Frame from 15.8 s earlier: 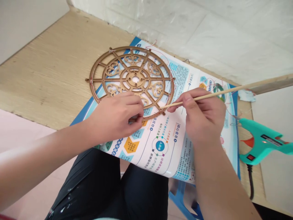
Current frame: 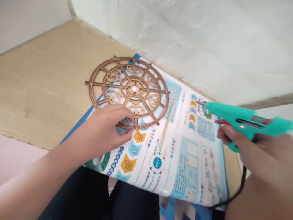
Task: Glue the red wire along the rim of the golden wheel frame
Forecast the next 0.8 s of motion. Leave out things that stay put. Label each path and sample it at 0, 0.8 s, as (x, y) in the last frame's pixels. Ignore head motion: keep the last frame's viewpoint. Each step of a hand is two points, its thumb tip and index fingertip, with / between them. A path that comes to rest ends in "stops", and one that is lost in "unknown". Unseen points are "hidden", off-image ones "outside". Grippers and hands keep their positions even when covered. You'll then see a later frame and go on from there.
teal hot glue gun: (245, 124) (268, 170)
left hand: (133, 128)/(131, 125) (136, 134)/(131, 126)
right hand: (216, 124)/(214, 127) (243, 179)/(237, 168)

